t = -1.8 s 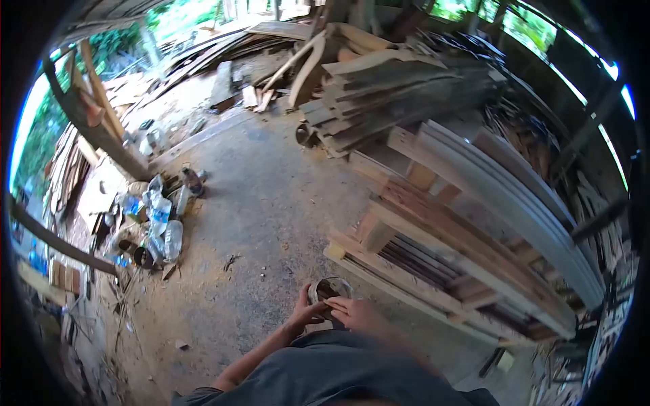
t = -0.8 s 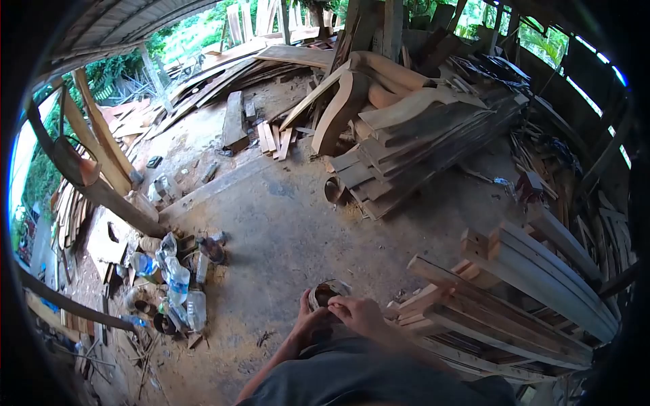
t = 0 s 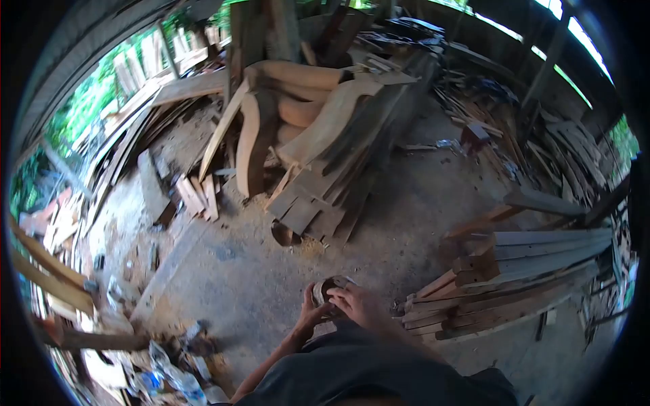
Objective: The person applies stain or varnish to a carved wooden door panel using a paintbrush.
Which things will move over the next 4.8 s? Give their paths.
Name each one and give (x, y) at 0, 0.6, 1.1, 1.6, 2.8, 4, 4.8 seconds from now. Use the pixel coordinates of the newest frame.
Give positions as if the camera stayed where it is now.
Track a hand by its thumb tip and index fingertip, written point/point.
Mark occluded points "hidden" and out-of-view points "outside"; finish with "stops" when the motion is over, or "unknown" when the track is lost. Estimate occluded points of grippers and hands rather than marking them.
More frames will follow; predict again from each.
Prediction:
stained white plastic varnish container: (335, 290) (416, 220) (454, 158) (453, 116) (436, 60) (431, 41) (426, 38)
wooden-handled paintbrush: (333, 293) (425, 213) (460, 146) (461, 102) (442, 51) hidden (436, 33)
left hand: (331, 305)/(314, 284) (410, 222)/(404, 206) (449, 156)/(445, 151) (450, 113)/(440, 112) (435, 59)/(427, 59) (433, 40)/(430, 43) (429, 36)/(425, 40)
right hand: (332, 299)/(330, 289) (422, 213)/(425, 209) (457, 147)/(459, 147) (464, 104)/(463, 103) (448, 49)/(446, 51) (434, 32)/(436, 33) (435, 30)/(435, 32)

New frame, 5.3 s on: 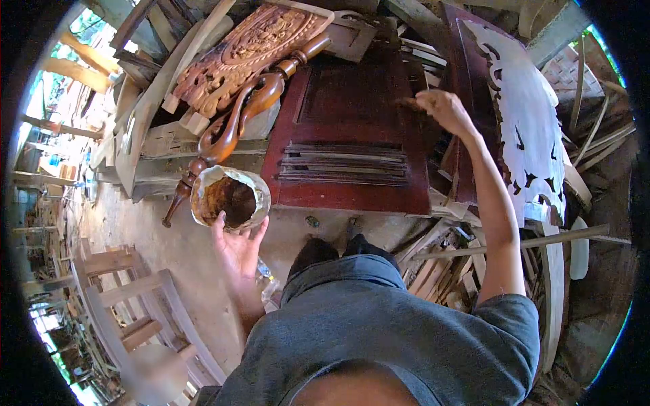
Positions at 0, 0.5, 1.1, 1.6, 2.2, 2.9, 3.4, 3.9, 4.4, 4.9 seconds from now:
stained white plastic varnish container: (231, 199) (225, 203) (215, 239) (220, 255) (228, 234) (219, 226) (223, 183) (257, 147) (236, 192) (236, 226)
wooden-handled paintbrush: (413, 103) (440, 191) (308, 130) (309, 77) (323, 103) (295, 105) (455, 195) (431, 241) hidden hidden
dark red louvered door panel: (350, 132) (350, 132) (350, 132) (350, 132) (350, 132) (350, 132) (350, 132) (345, 127) (342, 154) (343, 166)
left hand: (219, 214)/(224, 198) (214, 218)/(222, 204) (210, 256)/(217, 243) (217, 272)/(222, 260) (225, 252)/(229, 238) (211, 244)/(221, 227) (204, 205)/(221, 187) (237, 155)/(247, 143) (215, 203)/(225, 189) (219, 240)/(228, 228)
right hand: (420, 100)/(421, 95) (459, 171)/(456, 174) (300, 121)/(309, 121) (304, 72)/(310, 75) (323, 84)/(329, 91) (299, 84)/(302, 95) (444, 134)/(449, 143) (418, 181)/(421, 181) (418, 233)/(414, 237) (399, 268)/(398, 267)

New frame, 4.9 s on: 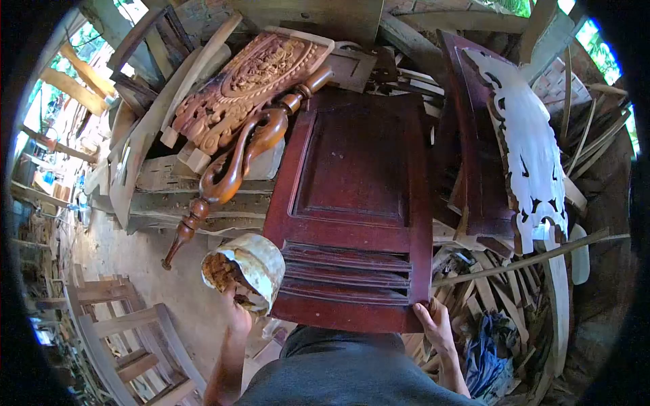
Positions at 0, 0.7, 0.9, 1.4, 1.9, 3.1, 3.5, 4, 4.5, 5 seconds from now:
stained white plastic varnish container: (244, 272) (254, 253) (253, 238) (249, 224) (297, 225) (240, 261) (234, 278) (226, 284) (225, 285) (226, 270)
wooden-handled paintbrush: hidden hidden hidden (435, 267) (417, 196) (409, 211) (405, 147) (381, 154) (355, 162) (326, 197)
dark red louvered door panel: (355, 208) (355, 189) (355, 182) (354, 169) stops
left hand: (227, 286)/(234, 273) (240, 264)/(244, 253) (238, 250)/(239, 239) (233, 231)/(237, 219) (279, 227)/(266, 210) (234, 276)/(220, 265) (227, 294)/(227, 280) (221, 301)/(225, 287) (217, 300)/(222, 286) (216, 286)/(220, 271)
right hand: (416, 306)/(413, 304) (408, 287)/(409, 291) (409, 278)/(411, 284) (431, 256)/(439, 253) (475, 281)/(459, 185) (416, 201)/(415, 202) (408, 154)/(405, 149) (401, 163)/(410, 161) (364, 143)/(367, 153) (340, 188)/(341, 186)

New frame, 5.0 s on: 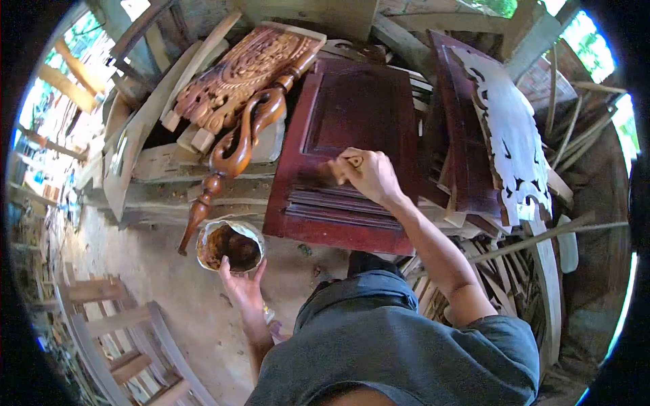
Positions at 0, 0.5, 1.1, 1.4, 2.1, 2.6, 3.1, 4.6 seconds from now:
stained white plastic varnish container: (231, 247) (237, 222) (250, 204) (247, 218) (263, 210) (266, 196) (266, 191) (246, 209)
wooden-handled paintbrush: (330, 171) (412, 90) (392, 69) (333, 78) (321, 59) (361, 41) (390, 66) (371, 66)
left hand: (222, 262)/(223, 249) (224, 232)/(230, 222) (236, 212)/(242, 207) (235, 226)/(243, 219) (253, 219)/(260, 211) (258, 202)/(261, 200) (256, 198)/(264, 193) (234, 218)/(246, 210)
right hand: (343, 162)/(344, 161) (415, 90)/(416, 89) (394, 64)/(394, 64) (337, 80)/(335, 78) (321, 65)/(323, 66) (356, 42)/(358, 43) (397, 54)/(401, 57) (376, 57)/(375, 59)

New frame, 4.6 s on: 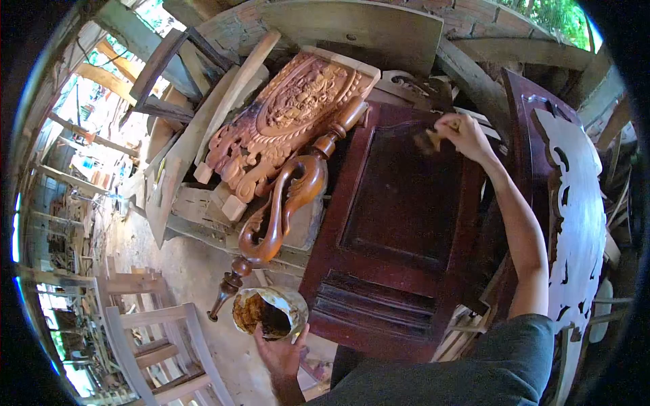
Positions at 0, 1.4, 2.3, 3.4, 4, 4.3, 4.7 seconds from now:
stained white plastic varnish container: (270, 313) (264, 323) (245, 322) (287, 295) (285, 300) stops
wooden-handled paintbrush: (435, 137) (360, 188) (456, 278) (467, 275) (484, 138) (463, 158) (438, 128)
left hand: (256, 326)/(271, 309) (250, 337)/(263, 318) (233, 337)/(245, 314) (269, 309)/(284, 287) (270, 313)/(286, 295) (271, 316)/(285, 299) (271, 320)/(284, 300)
right hand: (442, 126)/(439, 126) (358, 190)/(361, 185) (462, 272)/(465, 269) (480, 267)/(479, 262) (483, 135)/(484, 132) (465, 150)/(464, 148) (438, 131)/(436, 131)

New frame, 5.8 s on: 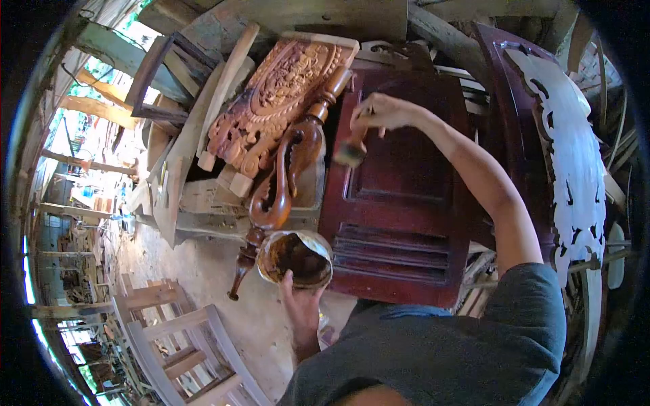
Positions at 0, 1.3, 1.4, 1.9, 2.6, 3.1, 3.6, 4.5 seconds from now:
stained white plastic varnish container: (295, 260) (259, 270) (258, 269) (255, 265) (265, 255) (260, 263) (255, 267) (279, 251)
wooden-handled paintbrush: (355, 142) (400, 233) (450, 237) (310, 270) (373, 309) (413, 310) (302, 279) (484, 272)
left hand: (286, 275)/(293, 258) (248, 285)/(254, 265) (247, 284)/(254, 266) (243, 280)/(254, 259) (252, 270)/(263, 249) (247, 277)/(255, 257) (241, 283)/(255, 259) (267, 265)/(279, 245)
right hand: (356, 125)/(353, 125) (417, 224)/(416, 225) (460, 226)/(461, 227) (309, 268)/(315, 263) (375, 309)/(379, 309) (428, 312)/(429, 309) (307, 285)/(309, 279) (489, 277)/(492, 271)

